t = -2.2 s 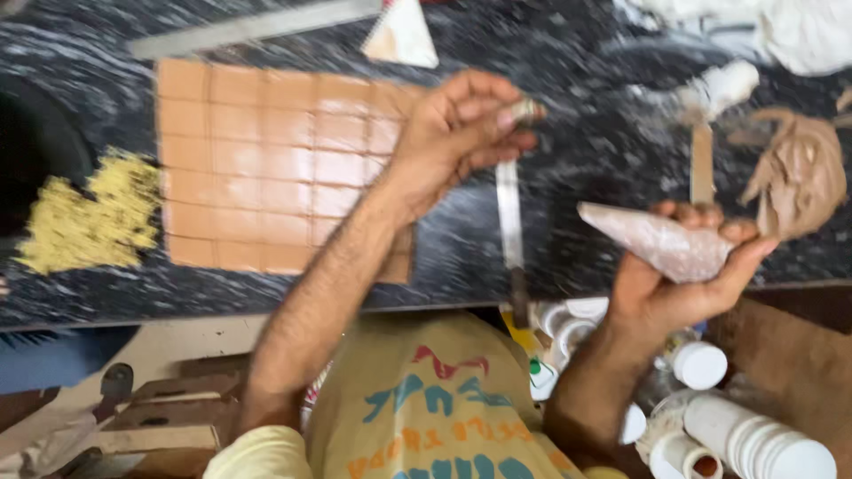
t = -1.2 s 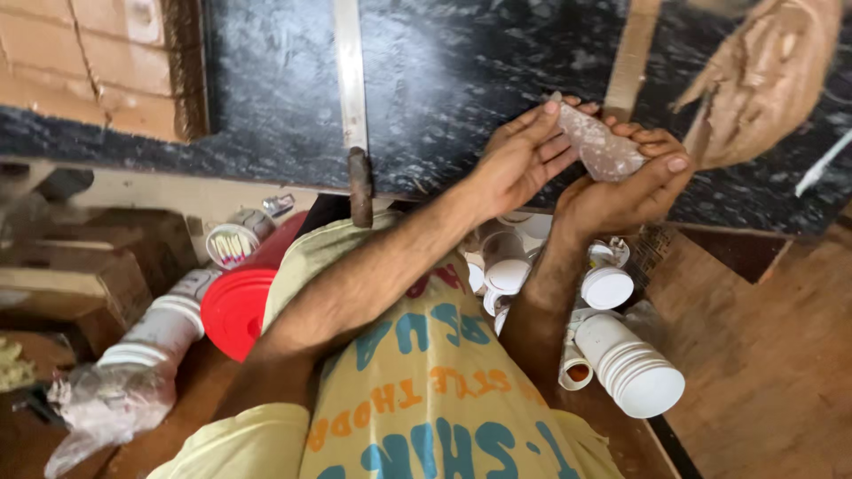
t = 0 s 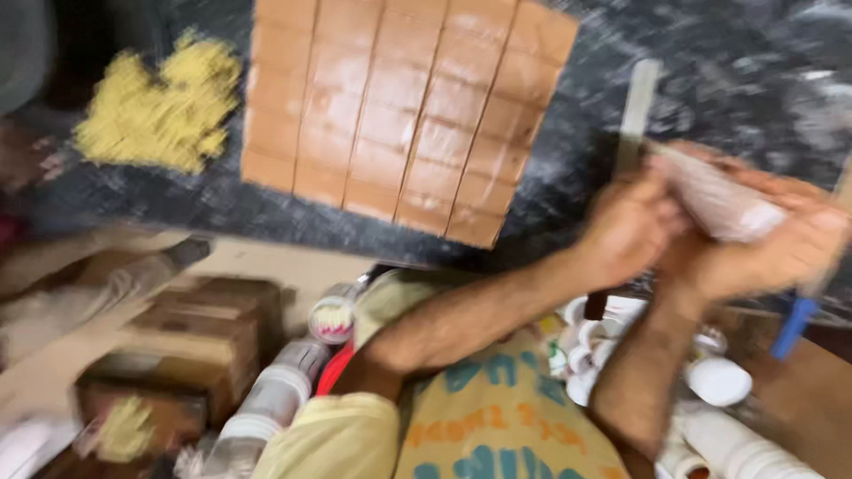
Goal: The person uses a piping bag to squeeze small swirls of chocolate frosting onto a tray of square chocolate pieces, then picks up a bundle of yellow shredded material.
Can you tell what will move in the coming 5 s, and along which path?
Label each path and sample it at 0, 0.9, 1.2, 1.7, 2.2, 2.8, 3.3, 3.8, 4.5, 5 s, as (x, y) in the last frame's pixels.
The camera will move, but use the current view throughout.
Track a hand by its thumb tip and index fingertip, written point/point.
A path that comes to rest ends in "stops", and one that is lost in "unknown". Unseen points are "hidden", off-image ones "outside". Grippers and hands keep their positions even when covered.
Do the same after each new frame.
piping bag of chocolate frosting: (716, 197) (641, 66) (639, 61) (584, 29) (562, 27) (495, 2) outside outside (401, 25) (470, 55)
metal piping nozzle: (650, 146) (579, 49) (573, 40) (516, 16) (503, 15) outside outside outside (363, 19) (428, 35)
left hand: (664, 167)/(699, 167) (592, 66)/(635, 55) (584, 63)/(623, 44) (532, 32)/(585, 17) (514, 32)/(564, 12) (458, 20)/(500, 1) outside outside (380, 39)/(417, 11) (447, 58)/(492, 48)
right hand: (820, 222)/(785, 209) (730, 23)/(689, 43) (736, 15)/(693, 41) outside outside outside outside outside outside outside/(488, 13)

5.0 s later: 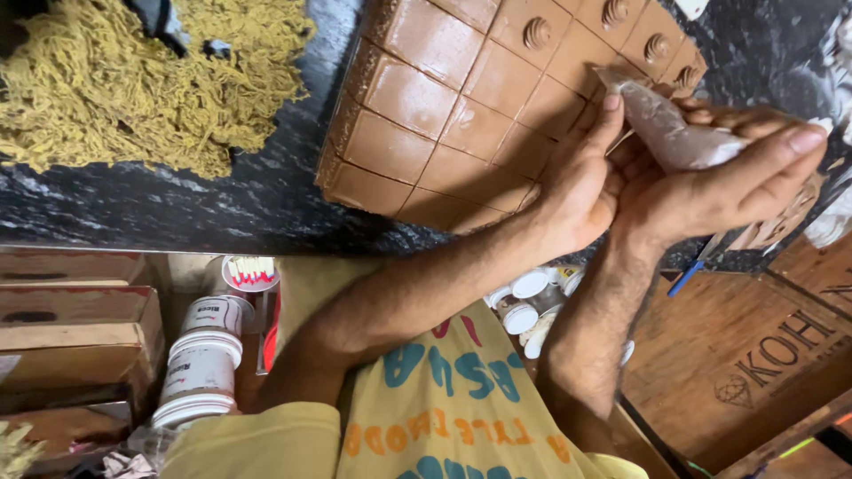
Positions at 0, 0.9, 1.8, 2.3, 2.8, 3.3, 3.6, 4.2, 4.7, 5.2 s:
piping bag of chocolate frosting: (672, 130) (617, 167) (568, 147) (575, 193) (540, 192) (576, 210) (574, 215) (557, 242) (677, 240) (675, 150)
metal piping nozzle: (606, 76) (565, 117) (511, 97) (520, 134) (486, 143) (533, 165) (535, 171) (519, 198) (637, 177) (630, 103)
left hand: (608, 100)/(649, 96) (565, 139)/(604, 132) (512, 120)/(556, 102) (518, 156)/(564, 145) (488, 169)/(529, 152) (531, 184)/(568, 173) (532, 185)/(570, 177) (513, 217)/(547, 208) (634, 199)/(656, 201) (625, 122)/(647, 118)
right hand: (811, 145)/(756, 128) (740, 177)/(692, 167) (690, 150)/(645, 139) (687, 218)/(641, 196) (643, 199)/(612, 182) (680, 226)/(638, 211) (683, 233)/(643, 221) (653, 259)/(614, 251) (811, 283)/(742, 269) (850, 175)/(754, 181)

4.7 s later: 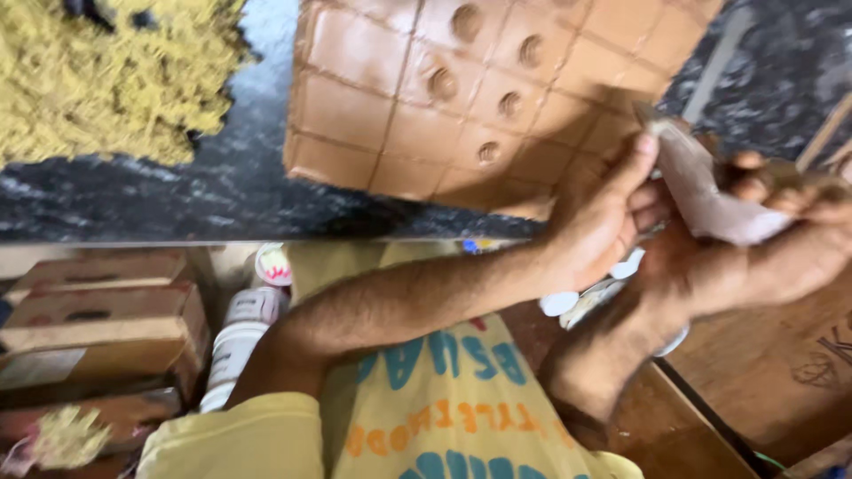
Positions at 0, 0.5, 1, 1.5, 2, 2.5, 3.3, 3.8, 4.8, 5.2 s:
piping bag of chocolate frosting: (699, 186) (694, 76) (699, 106) (653, 125) (609, 172) (676, 189) (721, 105) (677, 147) (654, 191) (652, 214)
metal piping nozzle: (644, 114) (633, 25) (647, 48) (605, 78) (571, 133) (641, 132) (681, 54) (644, 107) (627, 151) (625, 173)
left hand: (642, 142)/(672, 142) (632, 51)/(662, 44) (641, 82)/(675, 71) (601, 106)/(645, 104) (565, 153)/(601, 147) (628, 161)/(667, 154) (670, 79)/(706, 74) (635, 131)/(664, 125) (612, 171)/(642, 166) (610, 192)/(645, 193)
right hand: outside/(785, 214) outside/(798, 100) outside/(791, 134) (851, 154)/(740, 152) (787, 211)/(686, 210) (806, 256)/(743, 228) outside/(819, 135) outside/(761, 188) (818, 232)/(725, 229) (786, 273)/(717, 249)

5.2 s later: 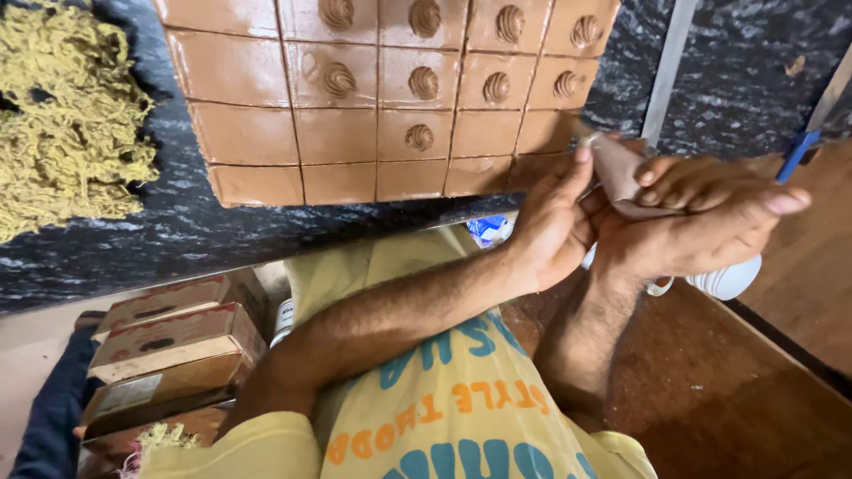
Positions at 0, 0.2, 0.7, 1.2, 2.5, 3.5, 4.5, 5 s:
piping bag of chocolate frosting: (620, 172) (599, 179) (596, 195) (536, 189) (573, 234) (507, 243) (591, 301) (793, 320)
tray of chocolate squares: (379, 47) (379, 47) (379, 47) (379, 47) (379, 47) (379, 47) (379, 47) (422, 21)
metal piping nozzle: (582, 130) (563, 142) (562, 156) (497, 154) (544, 197) (476, 201) (519, 238) (627, 288)
left hand: (577, 153)/(620, 146) (562, 163)/(598, 155) (563, 177)/(599, 167) (504, 173)/(536, 156) (543, 213)/(568, 212) (480, 223)/(514, 217) (520, 259)/(551, 248) (303, 239)/(275, 193)
right hand: (771, 219)/(698, 199) (756, 207)/(674, 210) (740, 236)/(665, 227) (674, 216)/(605, 216) (670, 257)/(635, 238) (613, 305)/(571, 279) (729, 362)/(695, 320) outside

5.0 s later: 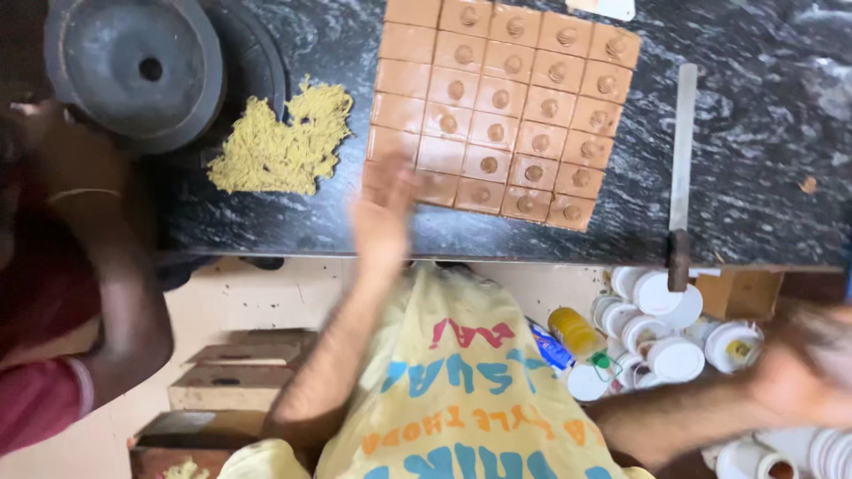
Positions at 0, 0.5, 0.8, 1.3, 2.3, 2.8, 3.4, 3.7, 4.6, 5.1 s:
piping bag of chocolate frosting: (819, 339) (813, 402) (809, 437) (760, 285) (496, 71) (492, 74) (483, 109) (487, 140) (485, 185) (496, 214)
tray of chocolate squares: (498, 109) (490, 118) (530, 134) (555, 138) (556, 178) stops
metal piping nozzle: (639, 282) (736, 353) (793, 396) (698, 245) (470, 65) (471, 66) (461, 101) (466, 128) (466, 170) (477, 195)
left hand: (409, 181)/(401, 160) (344, 103)/(360, 118) (393, 142)/(406, 155) (424, 178)/(426, 168) (483, 83)/(515, 75) (480, 89)/(512, 79) (476, 119)/(509, 113) (482, 151)/(514, 143) (478, 191)/(506, 191) (486, 219)/(513, 219)
right hand: outside (845, 462)/(832, 458) (843, 448)/(830, 440) outside/(849, 304) outside/(541, 24) outside/(527, 39) (533, 37)/(525, 77) (534, 79)/(525, 113) (552, 132)/(534, 165) (561, 180)/(538, 205)

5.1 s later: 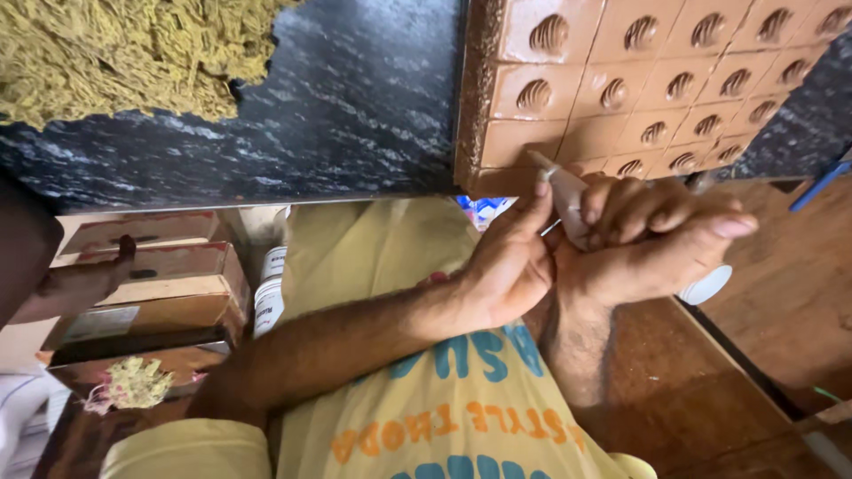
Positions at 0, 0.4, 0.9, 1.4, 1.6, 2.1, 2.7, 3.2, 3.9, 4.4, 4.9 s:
piping bag of chocolate frosting: (571, 204) (561, 202) (621, 198) (623, 233) (598, 228) (610, 243) (541, 235) (746, 309) (629, 223) (723, 269) outside
tray of chocolate squares: (639, 67) (639, 67) (639, 67) (639, 67) (639, 67) (639, 67) (639, 67) (639, 67) (616, 4) (567, 6) (567, 6)
metal piping nozzle: (541, 161) (532, 162) (597, 159) (603, 193) (579, 194) (592, 203) (514, 205) (709, 284) (600, 234) (688, 247) outside
left hand: (537, 185)/(576, 191) (524, 189)/(558, 197) (590, 177)/(620, 183) (588, 214)/(618, 216) (569, 212)/(595, 215) (570, 226)/(595, 228) (513, 223)/(540, 223) (612, 331)/(632, 299) (378, 150)/(362, 117) (460, 212)/(451, 170) (845, 238)/(839, 224)
right hand: (749, 241)/(663, 232) (727, 246)/(650, 232) (804, 238)/(711, 228) (765, 277)/(698, 270) (748, 263)/(680, 263) (748, 289)/(685, 283) (686, 258)/(625, 252) (817, 303)/(795, 318) (648, 189)/(669, 139) (783, 275)/(779, 241) outside

